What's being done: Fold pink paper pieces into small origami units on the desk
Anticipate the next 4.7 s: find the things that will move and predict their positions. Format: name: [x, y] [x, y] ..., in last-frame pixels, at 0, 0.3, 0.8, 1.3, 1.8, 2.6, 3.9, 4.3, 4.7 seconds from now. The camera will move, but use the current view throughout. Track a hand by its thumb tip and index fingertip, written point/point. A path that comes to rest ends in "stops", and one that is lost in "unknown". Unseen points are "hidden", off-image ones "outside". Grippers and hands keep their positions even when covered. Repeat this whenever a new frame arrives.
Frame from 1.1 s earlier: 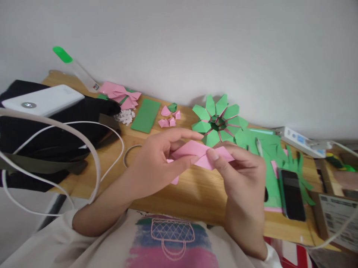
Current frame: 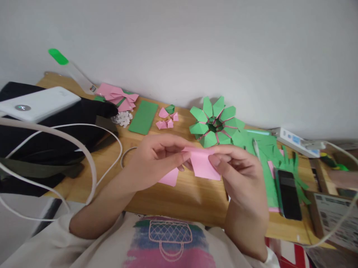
pink origami unit: [201, 162] [195, 169] [196, 168] [193, 166] [191, 166] [200, 177] [194, 161] [192, 159] [190, 161]
left hand: [193, 154]/[201, 154] [189, 148]/[197, 159] [197, 159]/[196, 161] [193, 158]/[192, 163] [188, 157]/[185, 165] [198, 173]/[197, 156] [195, 170]/[199, 149] [194, 166]/[193, 165] [194, 165]/[190, 174]
right hand: [210, 157]/[208, 151] [211, 163]/[205, 160] [202, 157]/[202, 164] [199, 156]/[199, 162] [195, 158]/[196, 166] [204, 189]/[202, 180] [196, 170]/[199, 169] [193, 171]/[197, 175] [194, 172]/[198, 179]

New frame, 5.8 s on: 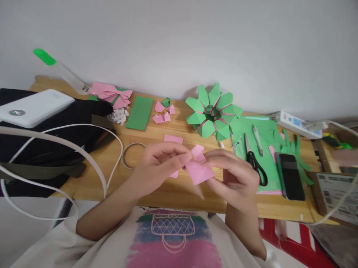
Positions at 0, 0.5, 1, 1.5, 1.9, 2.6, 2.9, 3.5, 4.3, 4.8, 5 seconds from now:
pink origami unit: [198, 165] [204, 165] [203, 161] [192, 152] [194, 153] [193, 163] [195, 165] [192, 163] [193, 161] [196, 161] [196, 162]
left hand: [189, 157]/[197, 163] [197, 167]/[206, 165] [197, 166]/[205, 160] [194, 160]/[192, 145] [195, 160]/[197, 157] [199, 160]/[194, 169] [193, 160]/[194, 172] [193, 158]/[194, 171] [195, 156]/[195, 167] [190, 161]/[199, 149] [191, 163]/[200, 154]
right hand: [205, 172]/[200, 165] [200, 173]/[202, 169] [201, 164]/[211, 153] [193, 165]/[197, 156] [197, 160]/[196, 162] [201, 163]/[195, 169] [205, 152]/[206, 173] [197, 160]/[197, 168] [203, 157]/[202, 170] [202, 161]/[204, 170] [202, 164]/[205, 172]

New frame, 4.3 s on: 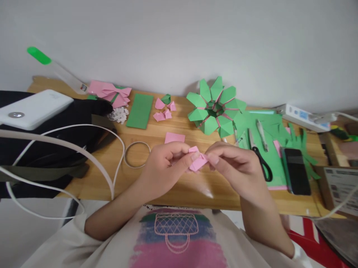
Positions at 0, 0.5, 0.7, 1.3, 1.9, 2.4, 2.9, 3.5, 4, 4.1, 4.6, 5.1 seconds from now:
pink origami unit: [197, 159] [200, 159] [200, 161] [201, 165] [202, 167] [202, 167] [202, 167] [202, 160] [194, 153] [190, 152] [163, 145] [161, 127]
left hand: [198, 154]/[199, 165] [193, 159]/[203, 147] [195, 162]/[204, 153] [198, 166]/[209, 148] [202, 167]/[208, 161] [204, 166]/[207, 163] [203, 164]/[206, 168] [204, 157]/[204, 164] [194, 148]/[195, 157] [188, 147]/[189, 156] [158, 143]/[161, 145] [142, 147]/[146, 147]
right hand: [207, 155]/[206, 168] [206, 159]/[208, 168] [207, 162]/[210, 170] [210, 166]/[213, 174] [211, 169]/[211, 173] [213, 172]/[211, 175] [214, 170]/[210, 174] [211, 163]/[207, 164] [201, 154]/[196, 157] [196, 152]/[190, 157] [163, 145]/[162, 149] unknown

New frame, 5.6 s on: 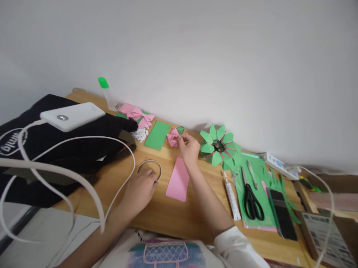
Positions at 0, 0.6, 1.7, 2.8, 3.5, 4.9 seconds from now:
pink paper sheet: [179, 180] [179, 180] [178, 179] [180, 179] [180, 180] [239, 150]
thin tape roll: [149, 171] [165, 183] [150, 170] stops
left hand: [154, 180]/[157, 187] [163, 193]/[164, 193] [166, 199]/[169, 193] [174, 194]/[175, 190] [174, 194]/[174, 190] unknown
right hand: [178, 135]/[177, 137] [191, 189]/[191, 174] [177, 198]/[179, 184] [178, 200]/[181, 182] [182, 195]/[181, 185] [257, 158]/[248, 162]

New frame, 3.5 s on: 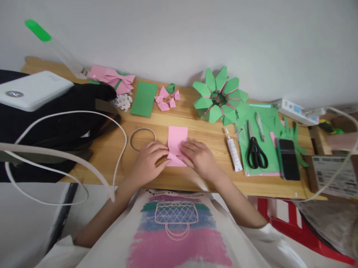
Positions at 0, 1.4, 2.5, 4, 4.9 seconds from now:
pink paper sheet: [177, 144] [246, 80] [216, 104] [217, 106] [219, 111]
right hand: [179, 158]/[178, 149] [263, 80]/[246, 94] [246, 82]/[243, 83] [242, 90]/[247, 95] [245, 87]/[245, 100]

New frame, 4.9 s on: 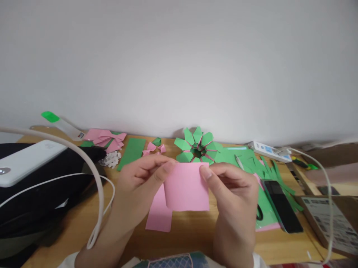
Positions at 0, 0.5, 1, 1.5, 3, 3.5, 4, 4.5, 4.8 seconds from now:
pink paper sheet: [187, 187] [189, 179] [183, 177] [186, 169] [191, 194] [212, 192] [186, 191] [191, 165] [196, 174]
left hand: [175, 163]/[177, 168] [188, 174]/[185, 175] [172, 160]/[167, 169] [170, 158]/[169, 162] [184, 179]/[188, 188] [171, 165]/[175, 173] [177, 170]/[181, 180] [176, 158]/[177, 144] [198, 185]/[194, 152]
right hand: [201, 170]/[203, 181] [204, 169]/[204, 177] [201, 177]/[203, 184] [205, 174]/[207, 180] [197, 180]/[196, 184] [224, 176]/[224, 179] [220, 172]/[221, 177] [204, 174]/[203, 183] [199, 178]/[208, 185]

